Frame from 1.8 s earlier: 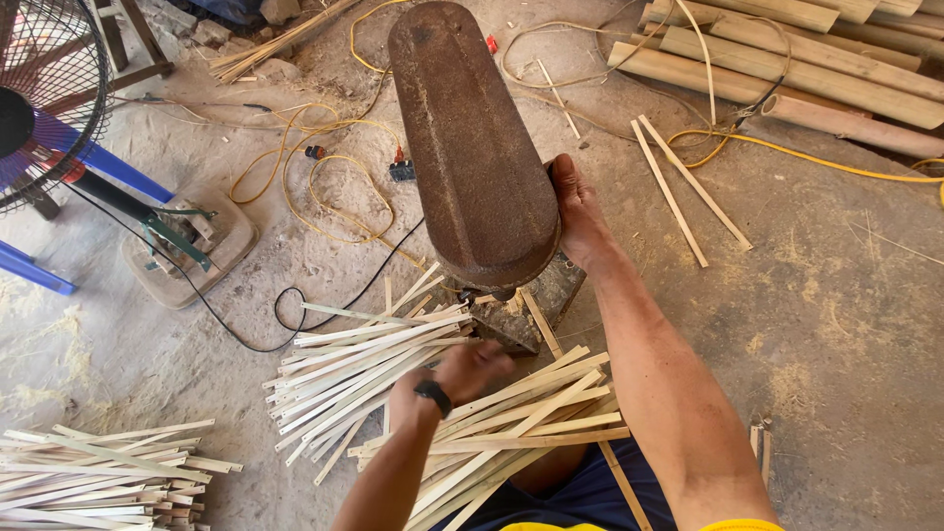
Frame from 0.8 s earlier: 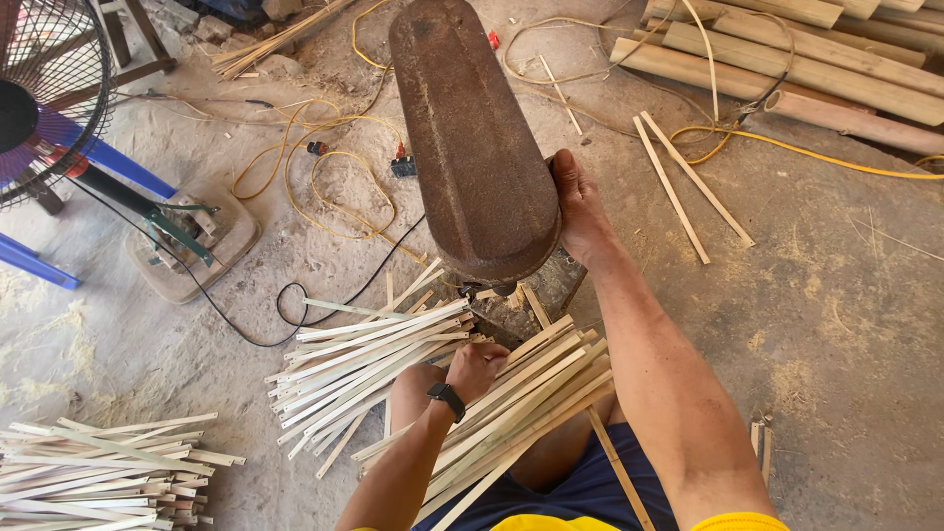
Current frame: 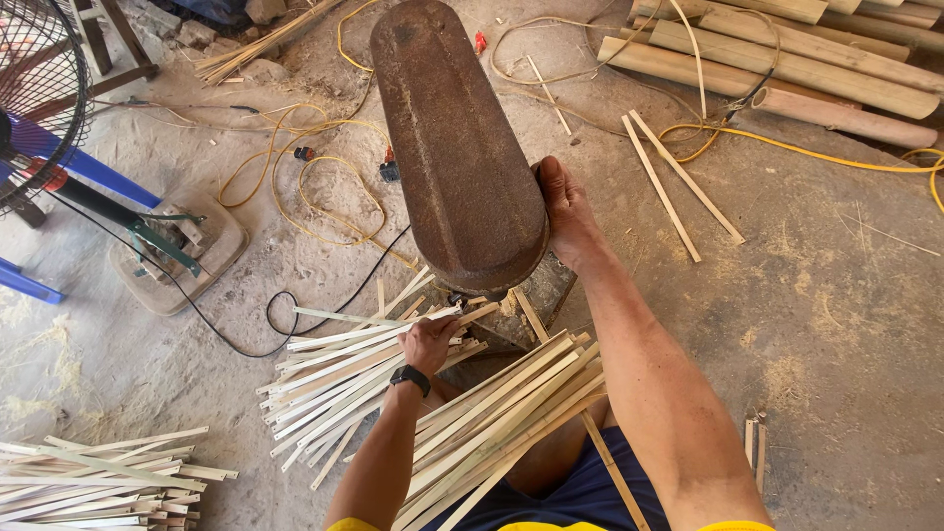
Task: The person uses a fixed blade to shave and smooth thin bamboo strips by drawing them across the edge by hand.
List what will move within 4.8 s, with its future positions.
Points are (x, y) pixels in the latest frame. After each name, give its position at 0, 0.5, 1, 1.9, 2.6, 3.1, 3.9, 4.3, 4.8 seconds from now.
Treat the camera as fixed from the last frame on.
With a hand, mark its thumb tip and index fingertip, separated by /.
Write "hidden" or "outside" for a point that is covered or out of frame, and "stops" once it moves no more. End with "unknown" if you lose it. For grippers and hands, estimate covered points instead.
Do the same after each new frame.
drill press feed lever with black knob: (541, 174) (544, 183) (556, 217) (540, 174) (542, 173) (539, 175) (555, 214) (563, 230) (543, 181)
thin bamboo strip: hidden hidden hidden hidden (451, 388) (402, 343) stops
left hand: (456, 323)/(455, 319) (459, 318)/(456, 315) (457, 318)/(455, 316) (458, 322)/(455, 321) (489, 348)/(494, 351) (453, 321)/(453, 316) stops
right hand: (548, 162)/(530, 191) (550, 175)/(528, 197) (564, 216)/(537, 212) (549, 159)/(517, 188) (554, 163)/(517, 176) (548, 168)/(520, 190) (564, 209)/(536, 219) (572, 229)/(547, 230) (552, 174)/(527, 189)

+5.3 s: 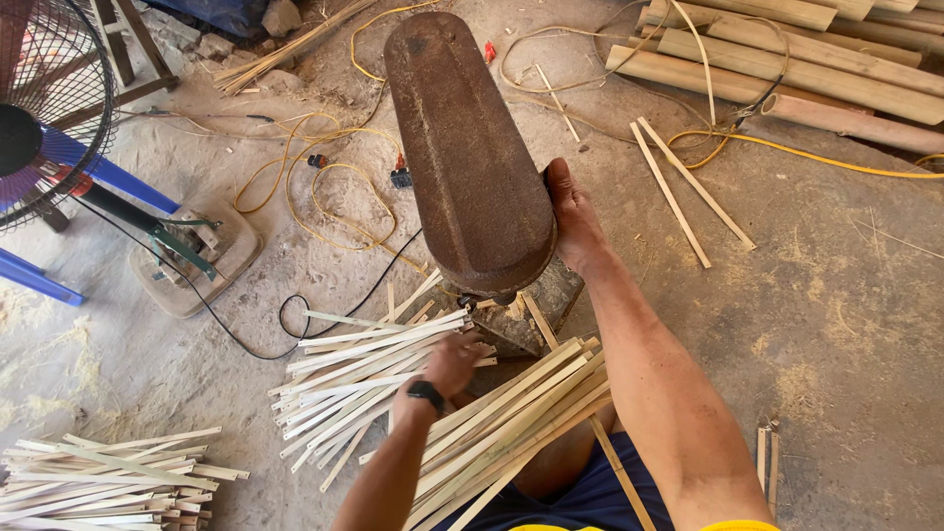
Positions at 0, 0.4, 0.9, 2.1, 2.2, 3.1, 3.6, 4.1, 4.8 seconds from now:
drill press feed lever with black knob: (549, 177) (551, 178) (548, 178) (550, 182) (550, 183) (559, 206) (568, 228) (562, 222) (547, 177)
thin bamboo strip: hidden (470, 397) (419, 357) (414, 347) (413, 348) (414, 347) (413, 348) (414, 350) hidden
left hand: (480, 353)/(475, 343) (506, 362)/(507, 362) (464, 333)/(463, 325) (473, 321)/(470, 317) (473, 320)/(470, 317) (476, 320)/(471, 317) (476, 321)/(471, 320) (476, 321)/(473, 321) (518, 371)/(515, 371)
right hand: (560, 166)/(521, 178) (561, 170)/(526, 189) (559, 173)/(527, 188) (558, 175)/(533, 204) (559, 178)/(532, 204) (567, 201)/(545, 227) (582, 226)/(549, 237) (574, 213)/(548, 233) (559, 169)/(523, 186)

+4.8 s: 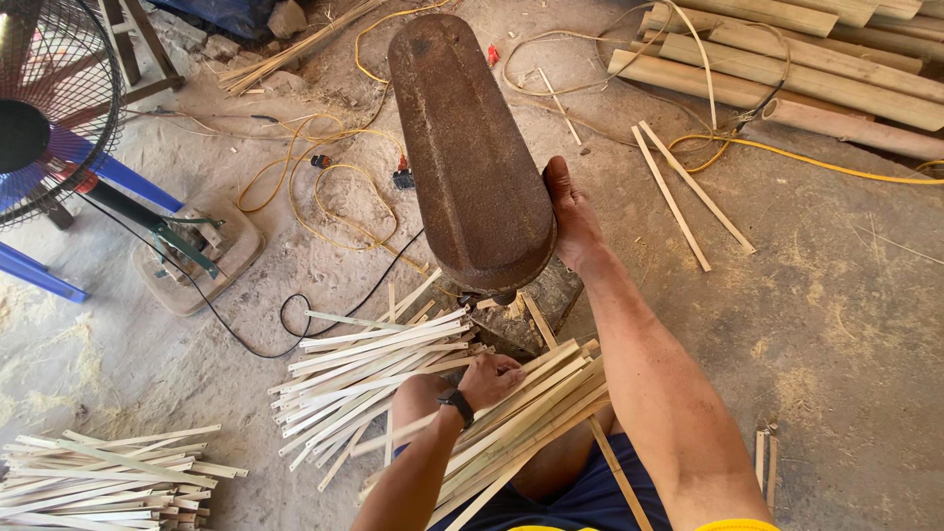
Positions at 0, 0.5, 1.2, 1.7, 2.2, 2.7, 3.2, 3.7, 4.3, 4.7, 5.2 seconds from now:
drill press feed lever with black knob: (549, 176) (547, 176) (550, 179) (561, 213) (571, 232) (560, 202) (545, 174) (548, 175) (544, 175) (547, 176) (558, 206)
thin bamboo strip: (465, 401) (422, 359) (412, 345) (411, 342) (411, 342) (413, 345) (386, 356) hidden hidden hidden hidden
thin bamboo strip: hidden hidden hidden hidden hidden hidden (472, 399) (438, 377) (414, 349) stops
left hand: (519, 370)/(516, 370) (469, 333)/(469, 328) (468, 318)/(464, 317) (466, 317)/(465, 315) (467, 318)/(465, 315) (468, 319)/(466, 316) (453, 330)/(444, 317) (482, 344)/(486, 339) (469, 329)/(465, 320) stops
right hand: (561, 168)/(525, 185) (559, 168)/(529, 182) (557, 171)/(530, 198) (573, 207)/(544, 230) (583, 229)/(551, 236) (573, 190)/(552, 226) (555, 162)/(520, 182) (560, 165)/(527, 188) (553, 168)/(522, 195) (557, 170)/(526, 193) (571, 200)/(543, 227)

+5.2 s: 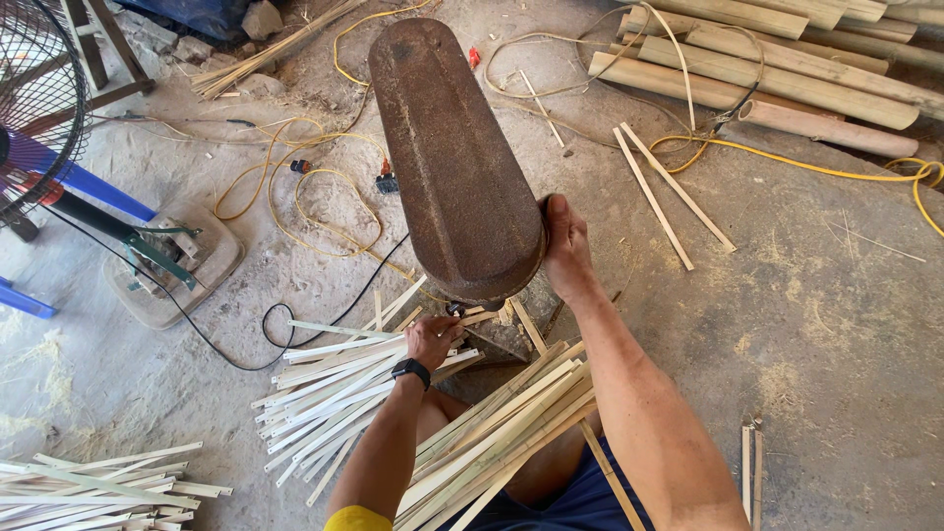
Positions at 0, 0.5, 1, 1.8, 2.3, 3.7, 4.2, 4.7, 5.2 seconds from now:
drill press feed lever with black knob: (546, 209) (552, 226) (563, 251) (536, 185) (537, 182) (542, 199) (547, 217) (550, 231) (561, 248)
thin bamboo strip: hidden hidden hidden hidden (461, 403) (398, 345) stops
left hand: (460, 328)/(455, 321) (461, 328)/(455, 323) (461, 329)/(457, 323) (453, 352)/(453, 339) (505, 376)/(499, 369) (447, 321)/(444, 321) (450, 324)/(446, 323) (461, 320)/(454, 323) (463, 320)/(452, 328)
right hand: (558, 203)/(531, 230) (564, 226)/(533, 241) (574, 249)/(546, 246) (548, 176)/(514, 188) (549, 176)/(511, 199) (550, 193)/(522, 228) (559, 212)/(533, 237) (561, 224)/(529, 238) (567, 245)/(549, 247)

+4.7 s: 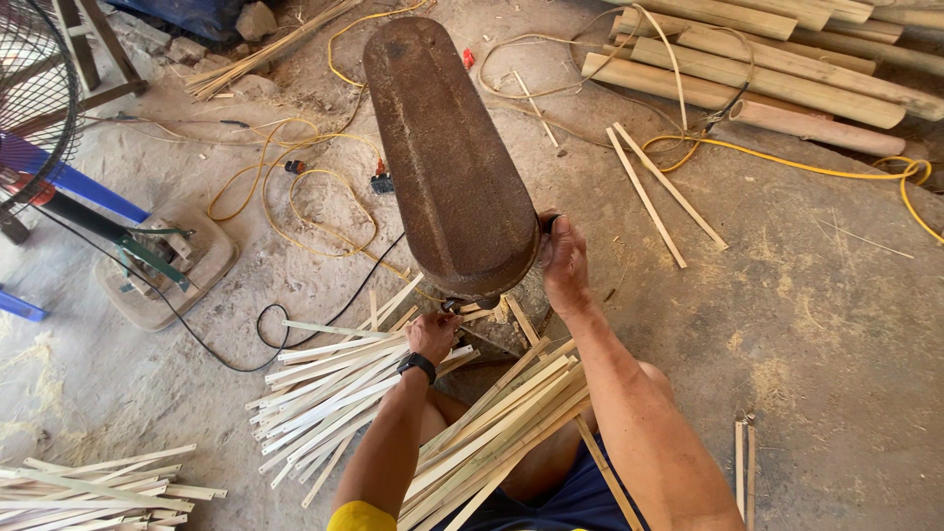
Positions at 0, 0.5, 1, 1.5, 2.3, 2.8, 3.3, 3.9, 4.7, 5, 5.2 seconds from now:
drill press feed lever with black knob: (549, 226) (559, 243) (534, 182) (530, 176) (529, 179) (537, 188) (548, 218) (560, 245) (528, 179) stops
thin bamboo strip: hidden hidden hidden (466, 412) (399, 351) (400, 349) (401, 349) (400, 349) hidden hidden hidden
thin bamboo strip: hidden hidden hidden hidden hidden hidden hidden hidden (480, 401) (474, 402) (438, 379)
left hand: (460, 317)/(453, 320) (462, 317)/(451, 325) (462, 319)/(455, 326) (506, 367)/(501, 365) (456, 321)/(453, 323) (458, 320)/(454, 322) (460, 320)/(454, 322) (459, 320)/(455, 322) (453, 343)/(451, 336) (513, 378)/(513, 376) (474, 355)/(480, 348)
right hand: (560, 219)/(528, 234) (566, 240)/(548, 242) (546, 171)/(523, 206) (541, 167)/(523, 195) (539, 170)/(521, 199) (546, 178)/(526, 206) (563, 207)/(532, 221) (569, 237)/(546, 246) (537, 170)/(506, 190) (539, 168)/(505, 184) (538, 170)/(509, 194)

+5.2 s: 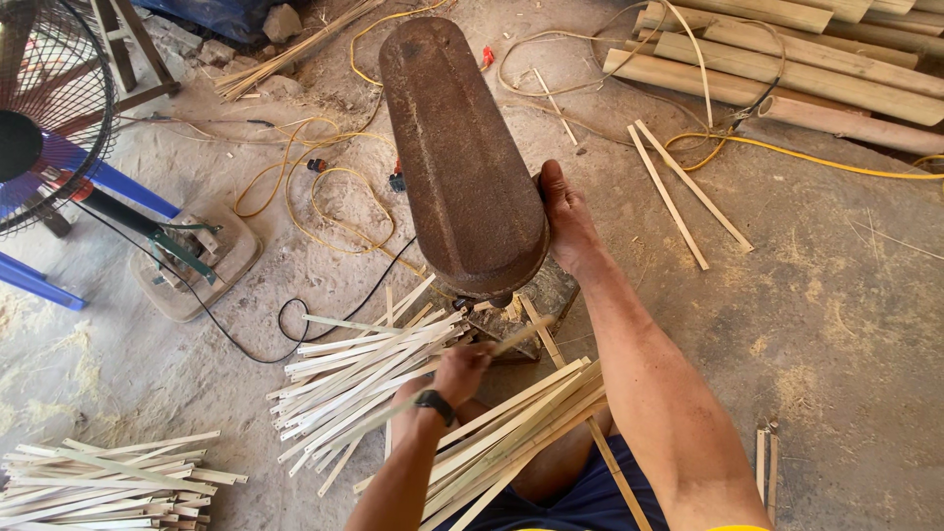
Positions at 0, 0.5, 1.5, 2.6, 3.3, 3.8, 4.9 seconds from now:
drill press feed lever with black knob: (541, 180) (544, 180) (558, 227) (547, 175) (546, 174) (546, 178) (559, 235)
thin bamboo strip: (450, 378) (408, 352) (412, 353) hidden hidden hidden hidden
left hand: (486, 355)/(493, 348) (452, 330)/(449, 328) (474, 325)/(467, 324) (480, 344)/(468, 328) (466, 326)/(467, 321) stops
right hand: (552, 170)/(523, 194) (553, 170)/(532, 201) (568, 223)/(539, 239) (554, 157)/(520, 185) (554, 162)/(520, 190) (555, 169)/(523, 185) (574, 233)/(540, 242)

